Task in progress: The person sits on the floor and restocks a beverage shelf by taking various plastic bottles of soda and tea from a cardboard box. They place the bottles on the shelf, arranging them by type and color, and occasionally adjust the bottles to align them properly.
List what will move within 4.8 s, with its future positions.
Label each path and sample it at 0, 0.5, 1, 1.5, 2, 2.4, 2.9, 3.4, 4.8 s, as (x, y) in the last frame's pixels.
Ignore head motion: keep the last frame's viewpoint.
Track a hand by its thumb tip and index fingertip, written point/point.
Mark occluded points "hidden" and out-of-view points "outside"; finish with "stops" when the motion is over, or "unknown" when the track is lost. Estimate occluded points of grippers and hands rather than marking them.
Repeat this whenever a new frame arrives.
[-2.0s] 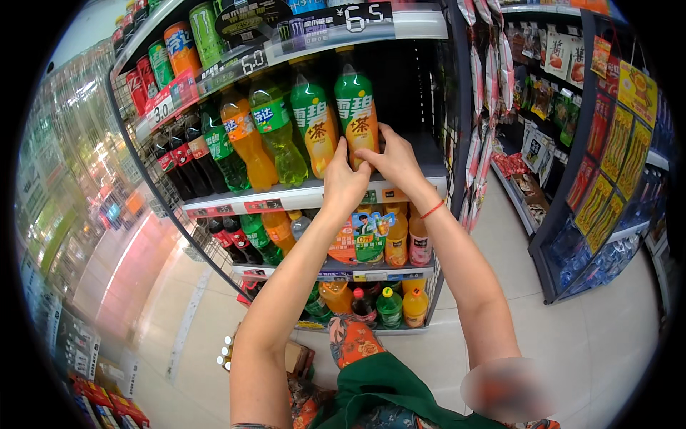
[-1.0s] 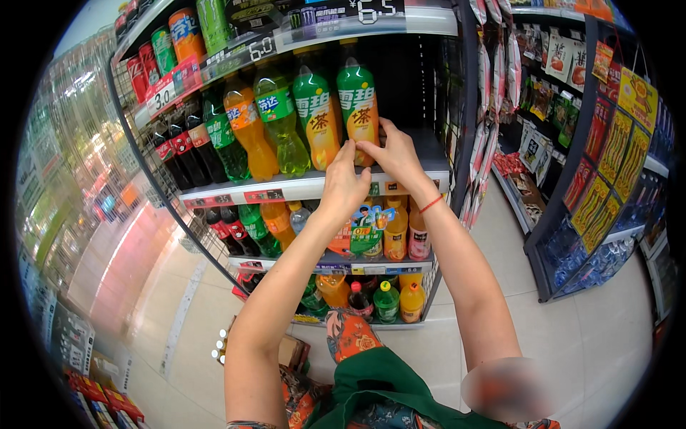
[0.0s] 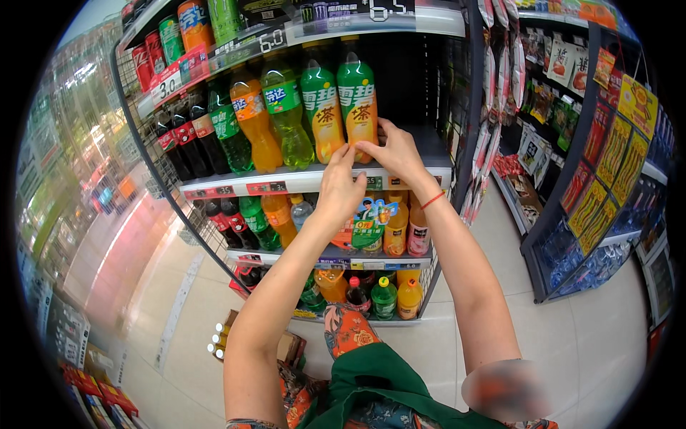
right hand: (361, 144)/(376, 120) (360, 144)/(375, 120) (357, 144)/(375, 123) (361, 143)/(375, 120) (368, 146)/(378, 124) (368, 152)/(369, 134) (321, 177)/(321, 157) (242, 254)/(238, 236) (247, 343)/(245, 335)

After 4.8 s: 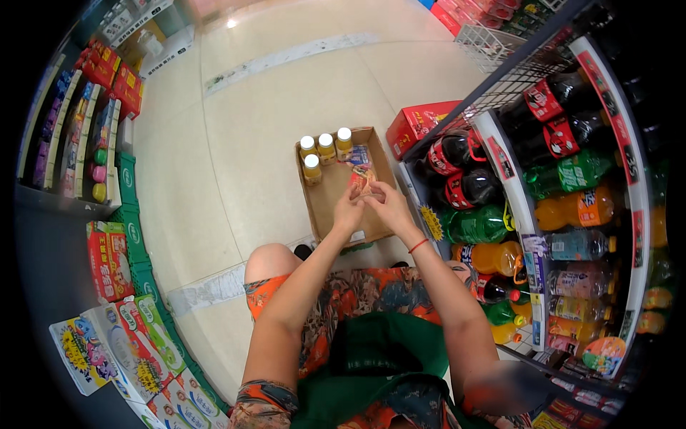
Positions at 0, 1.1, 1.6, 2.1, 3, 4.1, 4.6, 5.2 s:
white-capped yellow juice bottle: (313, 171) (323, 167) (366, 175) (505, 306) outside hidden hidden (589, 411)
left hand: (360, 199)/(353, 182) (325, 177)/(318, 163) (371, 172)/(365, 159) (450, 279)/(464, 234) (536, 408)/(557, 365) (578, 391)/(590, 358) (583, 380)/(589, 354) (581, 366)/(582, 350)
right hand: (366, 198)/(371, 183) (322, 183)/(327, 165) (368, 171)/(377, 160) (526, 233)/(517, 207) (566, 403)/(588, 366) (579, 401)/(603, 378) (578, 402)/(601, 381) unknown

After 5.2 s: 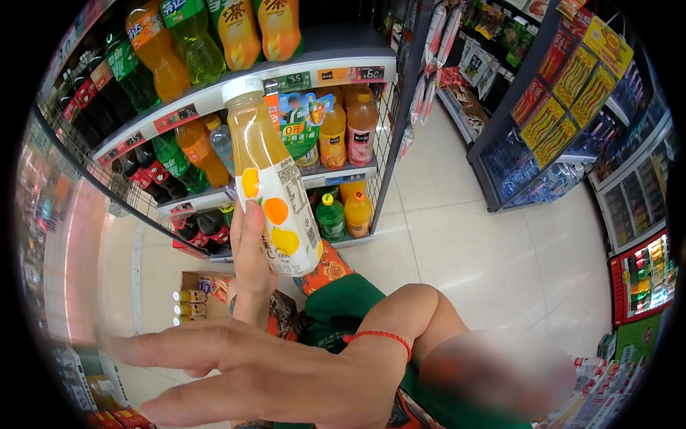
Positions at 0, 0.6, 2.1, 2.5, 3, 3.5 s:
white-capped yellow juice bottle: (271, 182) (281, 182) (265, 178) (272, 170) (254, 167) (261, 169)
left hand: (238, 203)/(258, 180) (255, 203)/(272, 177) (260, 192)/(254, 164) (259, 182)/(258, 160) (271, 180)/(252, 161) (261, 178)/(248, 155)
right hand: outside/(175, 424) outside/(172, 390) (283, 203)/(291, 155) (280, 204)/(299, 157) (276, 211)/(292, 159) (280, 209)/(289, 163)

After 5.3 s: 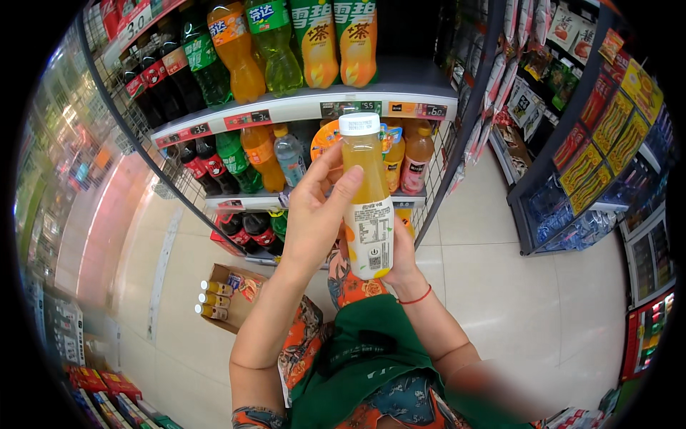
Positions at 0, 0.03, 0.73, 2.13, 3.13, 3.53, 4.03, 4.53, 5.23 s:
white-capped yellow juice bottle: (367, 197) (366, 198) (360, 210) (368, 202) (385, 153) (403, 127) (417, 68) (422, 27) (405, 33)
left hand: (358, 169)/(348, 142) (355, 167)/(350, 143) (340, 151)/(362, 147) (366, 173)/(363, 151) (399, 187)/(364, 139) (404, 182)/(372, 116) (411, 112)/(387, 65) (417, 60)/(397, 21) (396, 65)/(382, 32)
right hand: (387, 210)/(350, 210) (387, 210)/(349, 210) (382, 217)/(339, 222) (391, 213)/(351, 212) (374, 221)/(408, 166) (394, 191)/(419, 142) (414, 124)/(438, 83) (425, 70)/(441, 38) (413, 65)/(425, 37)

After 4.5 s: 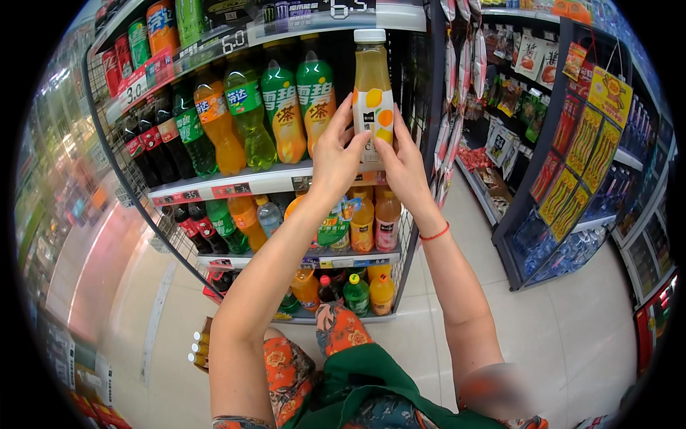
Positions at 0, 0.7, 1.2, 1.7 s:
white-capped yellow juice bottle: (373, 100) (363, 103) (359, 104) (357, 104)
left hand: (369, 133)/(350, 96) (357, 136)/(343, 104) (352, 156)/(342, 130) (353, 163)/(340, 136)
right hand: (378, 140)/(392, 106) (372, 134)/(382, 104) (365, 140)/(379, 107) (363, 142)/(378, 107)

